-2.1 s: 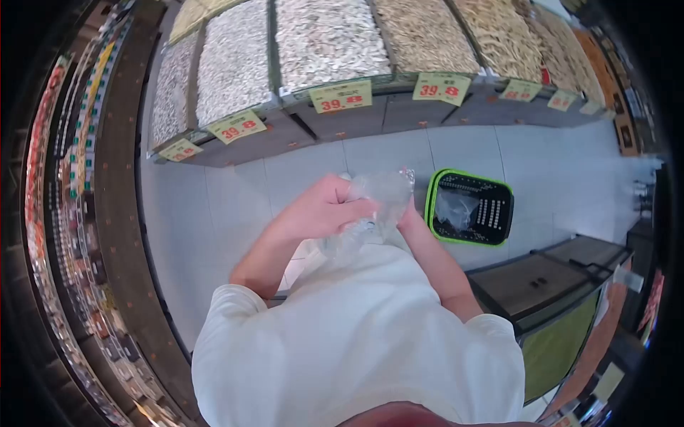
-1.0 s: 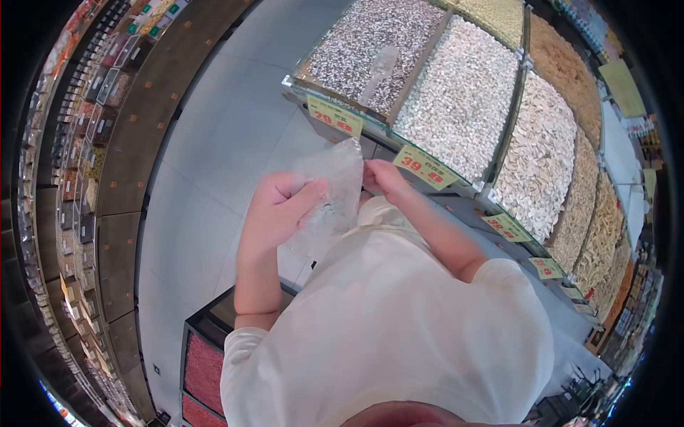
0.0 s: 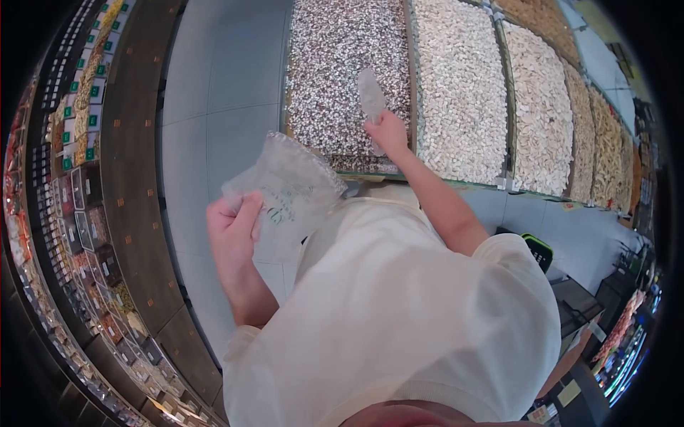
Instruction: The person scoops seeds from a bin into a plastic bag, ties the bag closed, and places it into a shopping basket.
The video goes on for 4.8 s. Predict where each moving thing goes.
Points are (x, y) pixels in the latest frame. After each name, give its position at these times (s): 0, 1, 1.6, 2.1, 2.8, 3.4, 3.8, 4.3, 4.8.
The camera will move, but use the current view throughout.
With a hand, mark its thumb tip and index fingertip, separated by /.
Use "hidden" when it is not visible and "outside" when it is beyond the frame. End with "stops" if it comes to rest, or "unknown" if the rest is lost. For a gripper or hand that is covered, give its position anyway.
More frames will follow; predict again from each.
clear plastic bag of seeds: (289, 194) (278, 175) (365, 151) (391, 130) (390, 118) (357, 104) (347, 89) (410, 88) (407, 110)
clear plastic scoop: (372, 99) (452, 90) (480, 121) (475, 123) stops
left hand: (257, 194)/(263, 211) (249, 152)/(250, 171) (339, 135)/(339, 152) (404, 112)/(390, 112) (381, 58)/(379, 69) (350, 120)/(362, 116) (365, 132)/(375, 120) (364, 114)/(377, 105) (363, 121)/(376, 119)
right hand: (370, 123)/(382, 125) (439, 118)/(449, 118) (471, 146)/(482, 140) (426, 101)/(394, 100) (419, 113)/(398, 107) (408, 100)/(378, 91) (387, 105)/(379, 88) (422, 90)/(408, 82) (457, 106)/(427, 95)

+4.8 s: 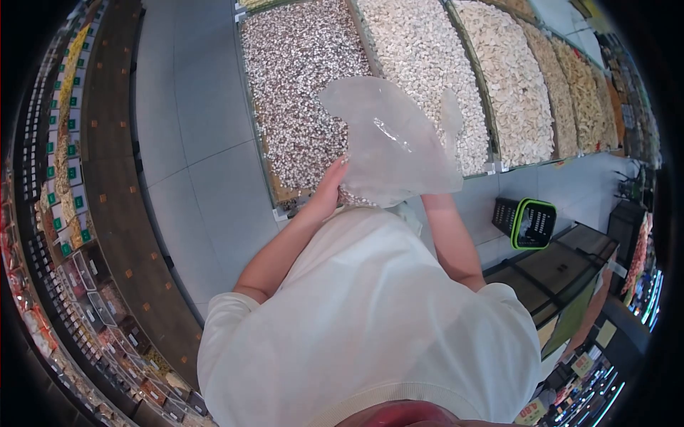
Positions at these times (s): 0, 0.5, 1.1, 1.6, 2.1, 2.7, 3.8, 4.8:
clear plastic bag of seeds: (387, 144) (372, 150) (372, 144) (370, 145) (367, 138) (366, 142) (355, 149) (347, 146)
left hand: (346, 165)/(358, 157) (340, 169)/(355, 167) (341, 162)/(358, 163) (339, 158)/(355, 160) (334, 151)/(349, 153) (332, 155)/(345, 155) (329, 154)/(341, 153) (324, 150)/(331, 147)
right hand: (436, 132)/(402, 124) (394, 149)/(377, 148) (379, 146)/(367, 147) (375, 144)/(365, 144) (366, 136)/(358, 135) (362, 135)/(355, 134) (356, 136)/(349, 132) (348, 129)/(344, 123)

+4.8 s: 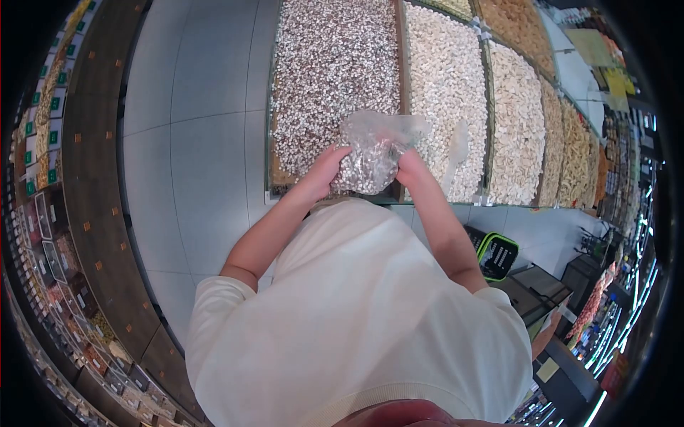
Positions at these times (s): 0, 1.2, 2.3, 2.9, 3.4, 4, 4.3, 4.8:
clear plastic bag of seeds: (374, 151) (377, 145) (380, 139) (377, 137) (380, 135) (376, 137) (379, 130) (377, 137)
left hand: (351, 147)/(357, 146) (358, 136)/(358, 122) (366, 130)/(375, 133) (362, 128)/(369, 125) (362, 127)/(367, 121) (361, 130)/(366, 124) (360, 126)/(365, 117) (361, 131)/(364, 121)
right hand: (382, 134)/(376, 126) (391, 125)/(384, 118) (395, 118)/(387, 112) (392, 115)/(382, 109) (397, 112)/(387, 106) (391, 117)/(383, 110) (394, 108)/(386, 103) (391, 115)/(383, 111)

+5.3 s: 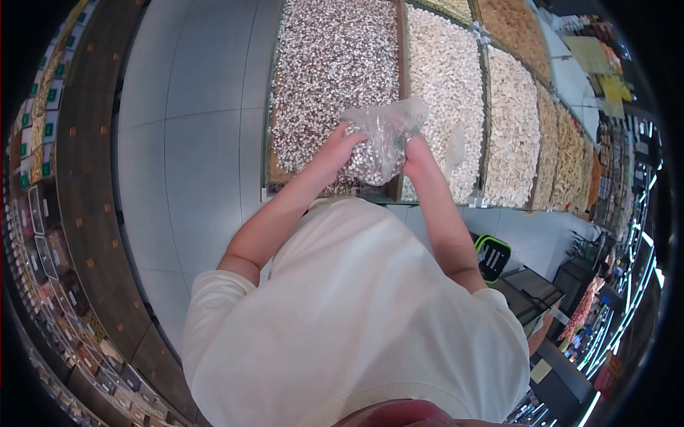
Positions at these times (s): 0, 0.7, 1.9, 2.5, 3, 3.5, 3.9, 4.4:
clear plastic bag of seeds: (382, 140) (382, 140) (385, 129) (389, 134) (395, 136) (399, 133) (404, 132) (408, 128)
left hand: (365, 135)/(364, 126) (366, 135)/(364, 123) (365, 135)/(361, 120) (378, 141)/(363, 116) (389, 143)/(373, 118) (380, 131)/(379, 132) (382, 127)/(393, 130) (389, 124)/(402, 128)
right hand: (396, 120)/(386, 115) (394, 120)/(385, 116) (399, 108)/(386, 106) (397, 114)/(385, 113) (402, 117)/(390, 113) (413, 117)/(403, 111) stops

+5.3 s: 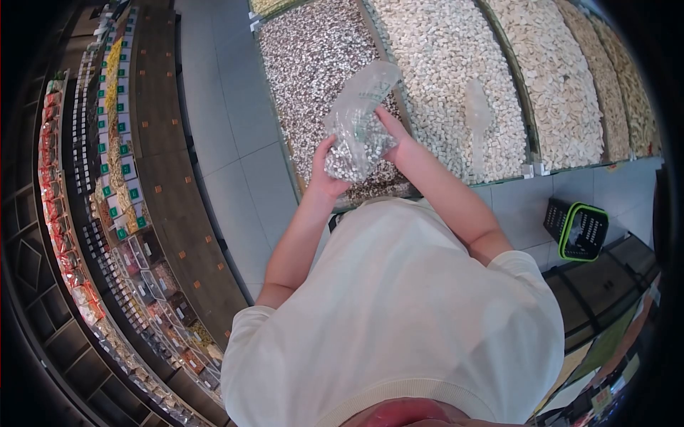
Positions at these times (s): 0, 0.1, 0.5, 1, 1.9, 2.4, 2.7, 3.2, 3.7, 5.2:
clear plastic bag of seeds: (359, 125) (359, 124) (357, 124) (356, 126) (358, 130) (354, 135) (351, 134) (345, 137) (341, 137) (321, 114)
left hand: (332, 137)/(354, 129) (331, 136)/(354, 127) (331, 137)/(353, 127) (329, 141)/(352, 130) (330, 149)/(353, 137) (326, 151)/(349, 139) (325, 150)/(347, 137) (316, 151)/(338, 138) (305, 152)/(326, 142) (289, 125)/(310, 115)
right hand: (369, 106)/(350, 108) (365, 109)/(348, 110) (354, 106)/(340, 110) (360, 105)/(339, 109) (356, 107)/(336, 113) (347, 106)/(329, 114) (349, 110)/(331, 118) (346, 113)/(330, 121) (342, 113)/(329, 121) (315, 89)/(306, 96)

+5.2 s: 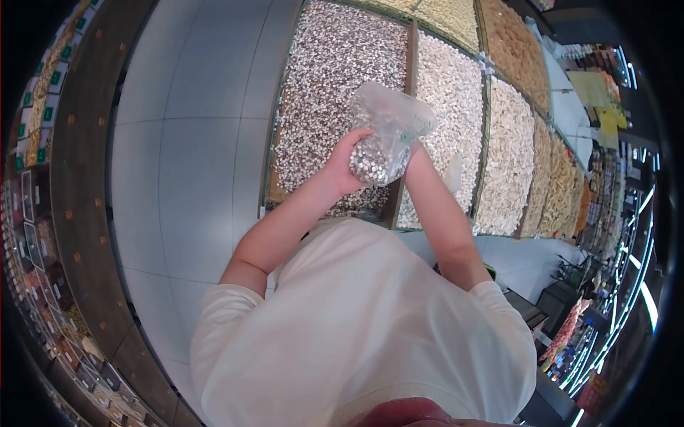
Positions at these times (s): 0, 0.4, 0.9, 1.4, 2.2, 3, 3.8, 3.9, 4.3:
clear plastic bag of seeds: (386, 133) (382, 128) (378, 131) (374, 143) (378, 160) (372, 149) (377, 134) (379, 135) (380, 143)
left hand: (371, 130)/(390, 133) (366, 123)/(384, 126) (361, 125)/(381, 128) (357, 140)/(376, 143) unknown
right hand: (378, 104)/(362, 103) (377, 95)/(360, 94) (377, 97)/(361, 94) (371, 109)/(357, 106) (375, 122)/(363, 121) (369, 109)/(356, 110) (374, 95)/(362, 95) (375, 97)/(363, 97) (367, 107)/(358, 108)

